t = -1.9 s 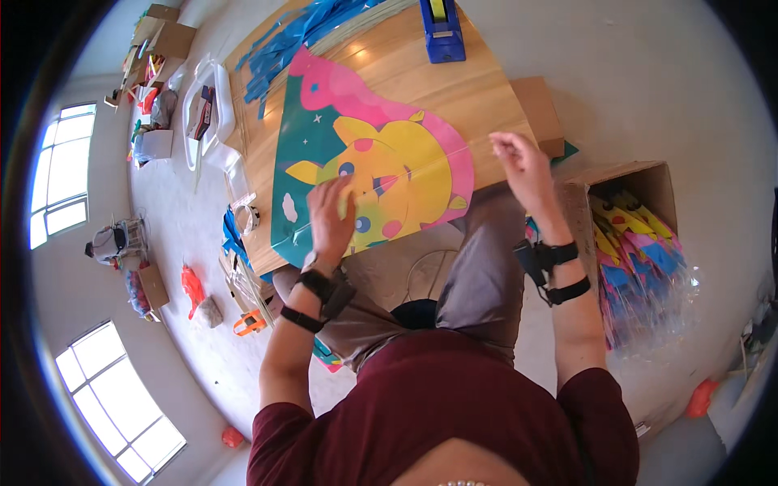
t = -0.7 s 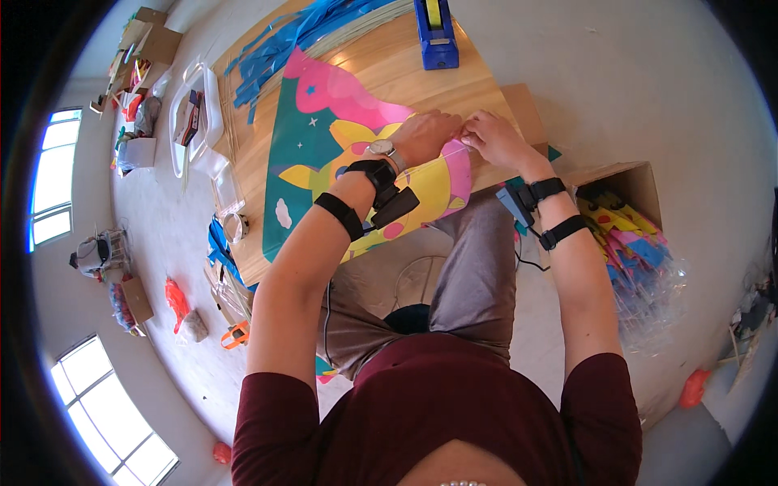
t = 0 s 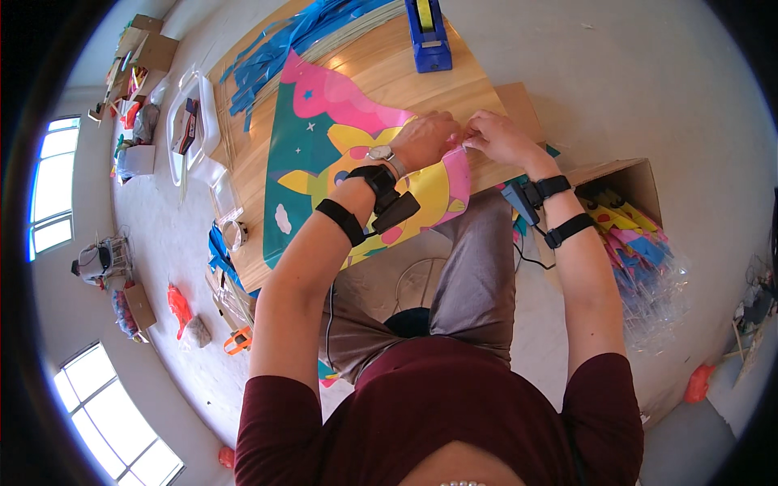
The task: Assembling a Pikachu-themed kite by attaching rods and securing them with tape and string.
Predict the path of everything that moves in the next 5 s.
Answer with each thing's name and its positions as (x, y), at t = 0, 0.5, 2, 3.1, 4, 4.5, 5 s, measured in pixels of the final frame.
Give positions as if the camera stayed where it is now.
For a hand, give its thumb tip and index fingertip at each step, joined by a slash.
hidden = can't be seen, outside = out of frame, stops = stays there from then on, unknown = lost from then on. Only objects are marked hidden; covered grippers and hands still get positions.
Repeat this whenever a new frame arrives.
Pikachu kite sheet: (344, 165) (346, 164) (362, 176) stops
long clear tape strip: (462, 145) (464, 138) (519, 86) (501, 48) (444, 47) (447, 47) (453, 15)
left hand: (453, 144)/(455, 139) (453, 147)/(457, 140) (508, 61)/(503, 55) (500, 1)/(498, 2) (363, 34)/(360, 31) (356, 41)/(356, 36) (352, 16)/(351, 10)
right hand: (469, 142)/(471, 139) (472, 134)/(472, 134) (517, 61)/(516, 59) (501, 82)/(509, 73) (526, 65)/(526, 59) (535, 68)/(532, 58) (545, 39)/(543, 26)

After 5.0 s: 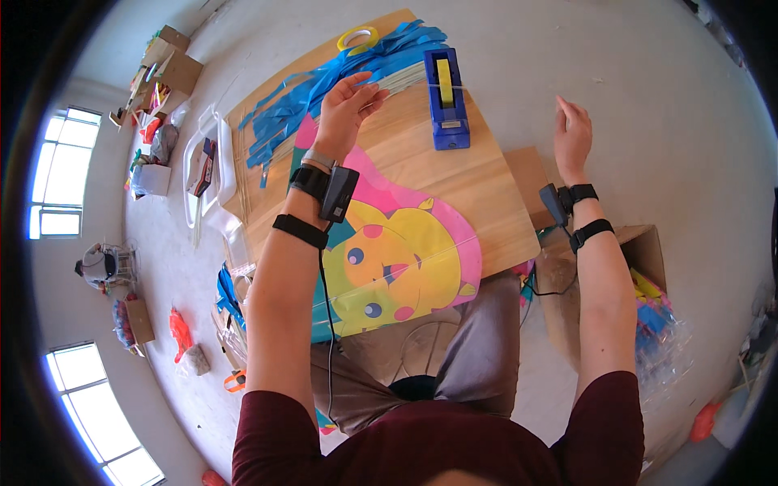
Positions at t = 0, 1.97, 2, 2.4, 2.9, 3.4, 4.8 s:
long clear tape strip: (472, 89) (463, 119) (465, 119) (464, 124) (462, 124) (460, 122) (445, 120)
left hand: (371, 86)/(371, 76) (396, 139)/(388, 142) (395, 139)/(388, 142) (393, 137)/(385, 140) (388, 136)/(382, 140) (385, 137)/(386, 137) (373, 136)/(380, 133)
right hand: (561, 111)/(559, 97) (536, 180)/(528, 177) (537, 180)/(529, 177) (533, 176)/(528, 169) (525, 172)/(525, 165) (509, 145)/(509, 135) (502, 159)/(499, 139)

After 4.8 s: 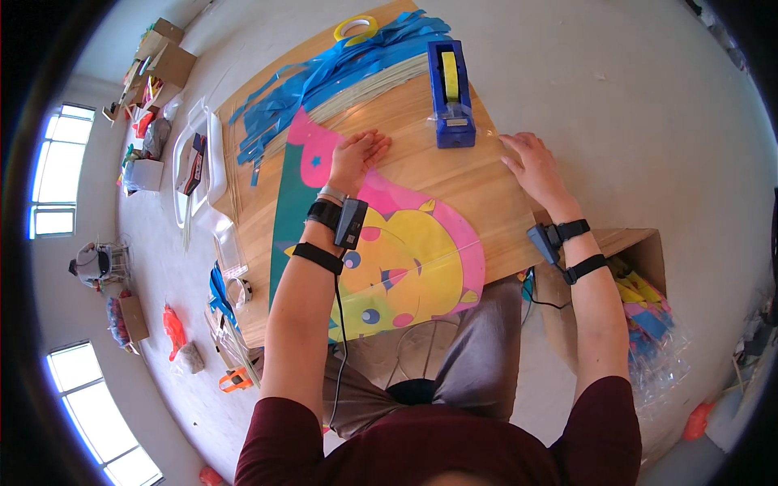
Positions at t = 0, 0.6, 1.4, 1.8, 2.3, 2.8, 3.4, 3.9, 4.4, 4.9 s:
long clear tape strip: (447, 117) (457, 112) (497, 105) (550, 178) (589, 271) (624, 314) (650, 303) (656, 291) (464, 384) (292, 462)
left hand: (370, 132)/(378, 129) (399, 133)/(402, 125) (413, 98)/(416, 101) (510, 148)/(505, 151) (608, 238)/(593, 227) (650, 303)/(647, 289) (720, 308)/(713, 287) unknown
right hand: (507, 158)/(505, 138) (513, 152)/(515, 135) (560, 126)/(559, 111) (628, 173)/(611, 160) (650, 221)/(645, 189) (675, 281)/(651, 244) (717, 269)/(663, 222) (639, 271)/(615, 249) (572, 316)/(508, 297) (457, 334)/(407, 324)

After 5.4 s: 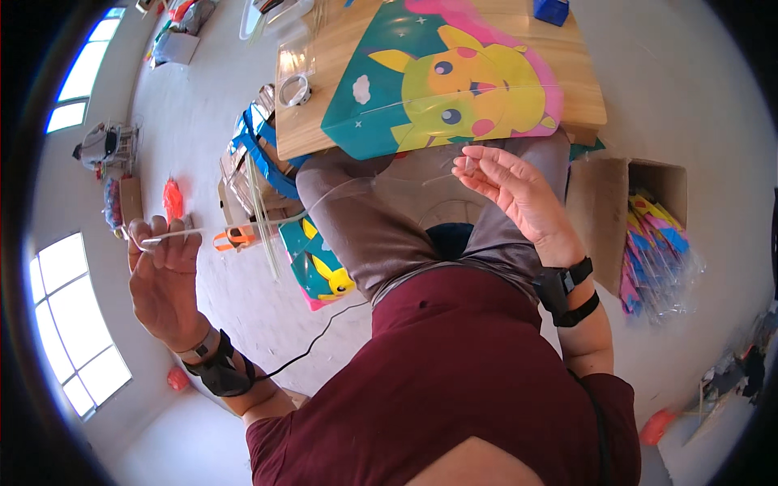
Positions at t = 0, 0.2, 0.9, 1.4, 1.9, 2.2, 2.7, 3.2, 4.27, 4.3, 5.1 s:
long clear tape strip: (316, 202) (310, 201) (341, 171) (374, 157) (381, 157) (395, 160) (378, 174) (355, 172) (395, 109) (396, 109) (599, 110)
left hand: (145, 255)/(142, 237) (146, 270)/(141, 253) (173, 264)/(169, 249) (223, 226)/(224, 213) (255, 214)/(260, 211) (251, 214)/(257, 212) (218, 211)/(224, 206) (189, 208)/(192, 203) (213, 200)/(217, 186) (220, 197)/(225, 185) (432, 144)/(444, 144)
right hand: (490, 161)/(468, 153) (468, 170)/(462, 145) (527, 130)/(522, 106) (564, 117)/(565, 91) (572, 118)/(572, 78) (614, 123)/(591, 67) (579, 182)/(579, 136) (546, 186)/(549, 172) (612, 84)/(611, 55) (615, 83)/(613, 55) (717, 111)/(713, 94)

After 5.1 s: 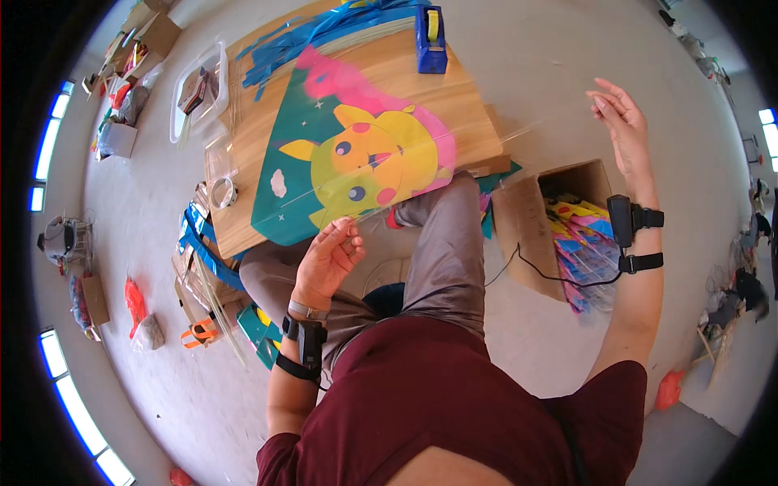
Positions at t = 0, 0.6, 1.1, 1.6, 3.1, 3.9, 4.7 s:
long clear tape strip: (474, 152) (448, 154) (305, 206) (229, 236) (208, 305) (401, 223) (534, 89)
left hand: (340, 225)/(350, 223) (271, 236)/(272, 230) (66, 291)/(66, 254) unknown
right hand: (600, 98)/(593, 82) (601, 117)/(595, 104) (487, 192)/(487, 168) (418, 242)/(404, 232) (344, 205)/(325, 163) (397, 129)/(353, 103) (613, 37)/(600, 31)

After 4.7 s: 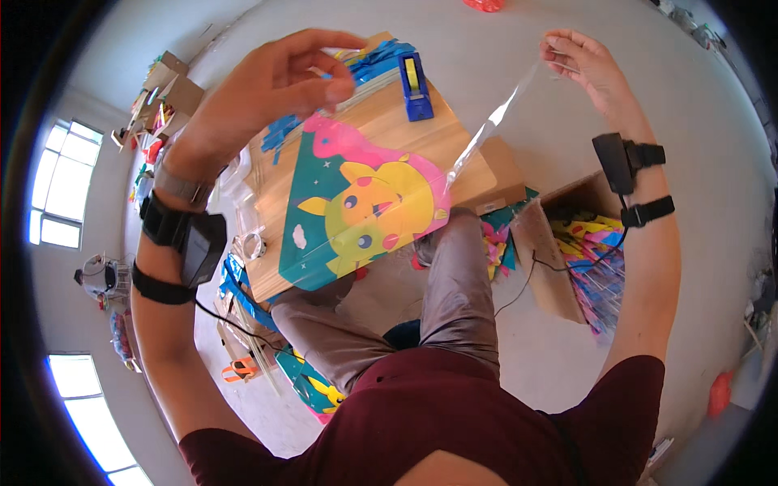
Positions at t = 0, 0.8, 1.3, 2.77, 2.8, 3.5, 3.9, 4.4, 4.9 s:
long clear tape strip: (494, 122) (510, 122) (463, 164) (476, 183) (476, 183) (475, 188) hidden hidden hidden
left hand: (344, 94)/(361, 49) (282, 161)/(293, 141) (284, 190)/(296, 176) (282, 208)/(295, 198) (281, 208)/(294, 198) (282, 210)/(295, 199) (268, 223)/(282, 211) (288, 276)/(287, 271) (306, 256)/(303, 244)
right hand: (555, 41)/(545, 38) (565, 84)/(564, 82) (525, 141)/(525, 139) (507, 180)/(508, 174) (506, 180)/(507, 174) (503, 194)/(497, 179) (527, 168)/(526, 150) (454, 215)/(476, 200) (441, 207)/(452, 205)

